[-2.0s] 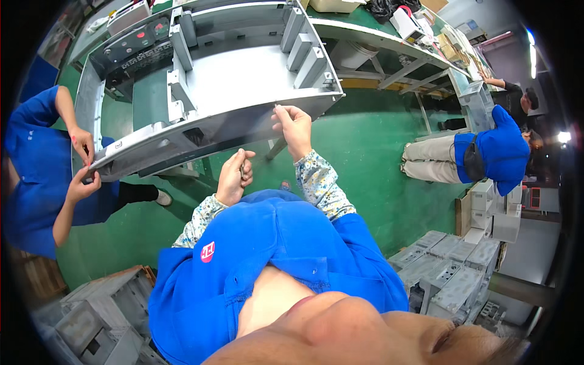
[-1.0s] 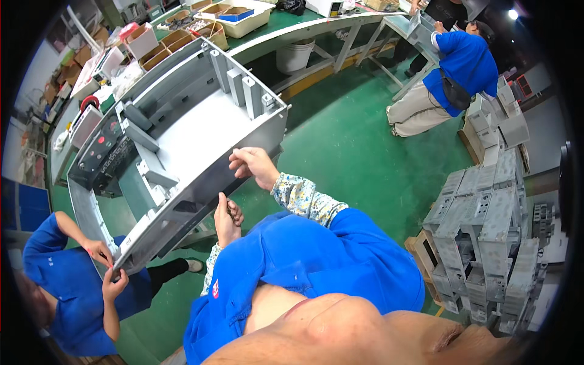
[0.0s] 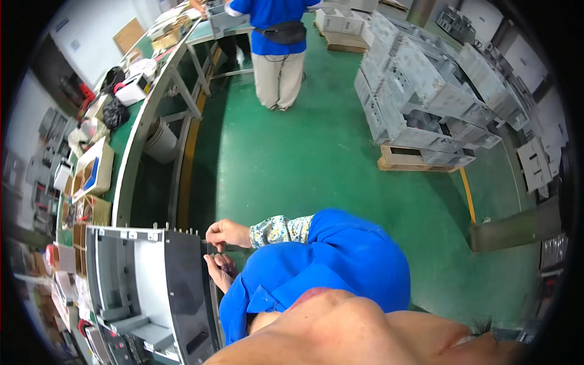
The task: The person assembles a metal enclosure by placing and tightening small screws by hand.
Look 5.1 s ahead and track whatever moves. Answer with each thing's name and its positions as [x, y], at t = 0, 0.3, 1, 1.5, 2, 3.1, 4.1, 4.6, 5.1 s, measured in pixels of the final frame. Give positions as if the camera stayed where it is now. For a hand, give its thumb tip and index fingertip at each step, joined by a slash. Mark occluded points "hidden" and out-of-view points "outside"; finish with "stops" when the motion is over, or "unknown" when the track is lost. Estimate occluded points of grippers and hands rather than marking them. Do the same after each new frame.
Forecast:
handful of small metal screws: [224, 266] [230, 253] [233, 258] [230, 261] [246, 274] [231, 360] [220, 364] outside outside
small silver screw: hidden hidden hidden [216, 230] hidden [181, 322] [177, 356] hidden hidden
left hand: [203, 256]/[219, 263] [210, 239]/[226, 249] [217, 243]/[226, 251] [208, 253]/[221, 260] [229, 267]/[239, 270] [221, 360]/[219, 354] outside/[207, 361] outside outside
right hand: [207, 237]/[210, 242] [224, 244]/[220, 241] [225, 242]/[224, 240] [216, 226]/[219, 231] [233, 263]/[232, 262] [180, 324]/[184, 320] [181, 354]/[178, 355] [165, 341]/[164, 341] [171, 357]/[166, 353]

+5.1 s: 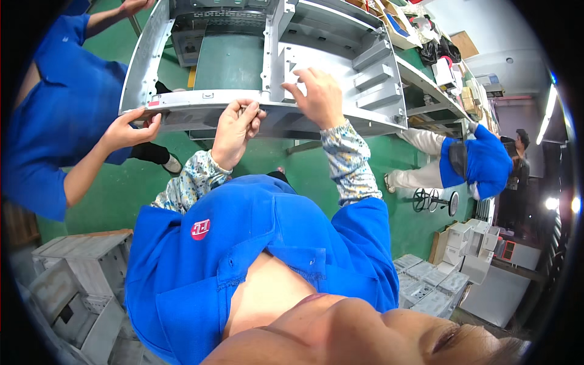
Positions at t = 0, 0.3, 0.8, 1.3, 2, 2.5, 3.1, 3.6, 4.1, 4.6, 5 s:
handful of small metal screws: [248, 126] [266, 95] [264, 65] [278, 47] [265, 43] [260, 34] [258, 40] [257, 37] [254, 38] [262, 37] [245, 66]
small silver screw: hidden [281, 71] [291, 60] [288, 63] hidden hidden hidden hidden hidden hidden hidden
small silver screw: hidden hidden hidden [278, 23] [291, 8] [289, 10] hidden hidden hidden hidden hidden
small silver screw: hidden hidden hidden hidden hidden hidden hidden hidden hidden [268, 12] [266, 36]
left hand: [254, 103]/[255, 104] [269, 72]/[273, 71] [260, 48]/[266, 47] [280, 23]/[288, 32] [262, 29]/[268, 33] [254, 25]/[269, 23] [253, 29]/[265, 24] [254, 27]/[258, 27] [250, 27]/[256, 26] [262, 17]/[269, 15] [279, 69]/[289, 57]
right hand: [287, 86]/[295, 83] [290, 73]/[290, 70] [296, 59]/[296, 58] [290, 63]/[297, 60] [297, 9]/[293, 8] [292, 8]/[295, 8] [268, 32]/[266, 28] outside outside [273, 10]/[268, 5] [284, 73]/[281, 75]

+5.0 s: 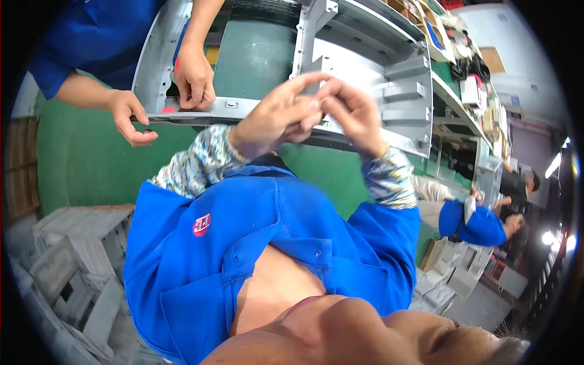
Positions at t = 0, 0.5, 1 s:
handful of small metal screws: [275, 70] [248, 112] [226, 151]
small silver screw: [304, 40] [297, 83] [290, 129]
left hand: [319, 99]/[330, 78] [238, 169]/[252, 145] [233, 143]/[241, 138]
right hand: [323, 101]/[318, 100] [252, 172]/[251, 155] [292, 135]/[294, 135]

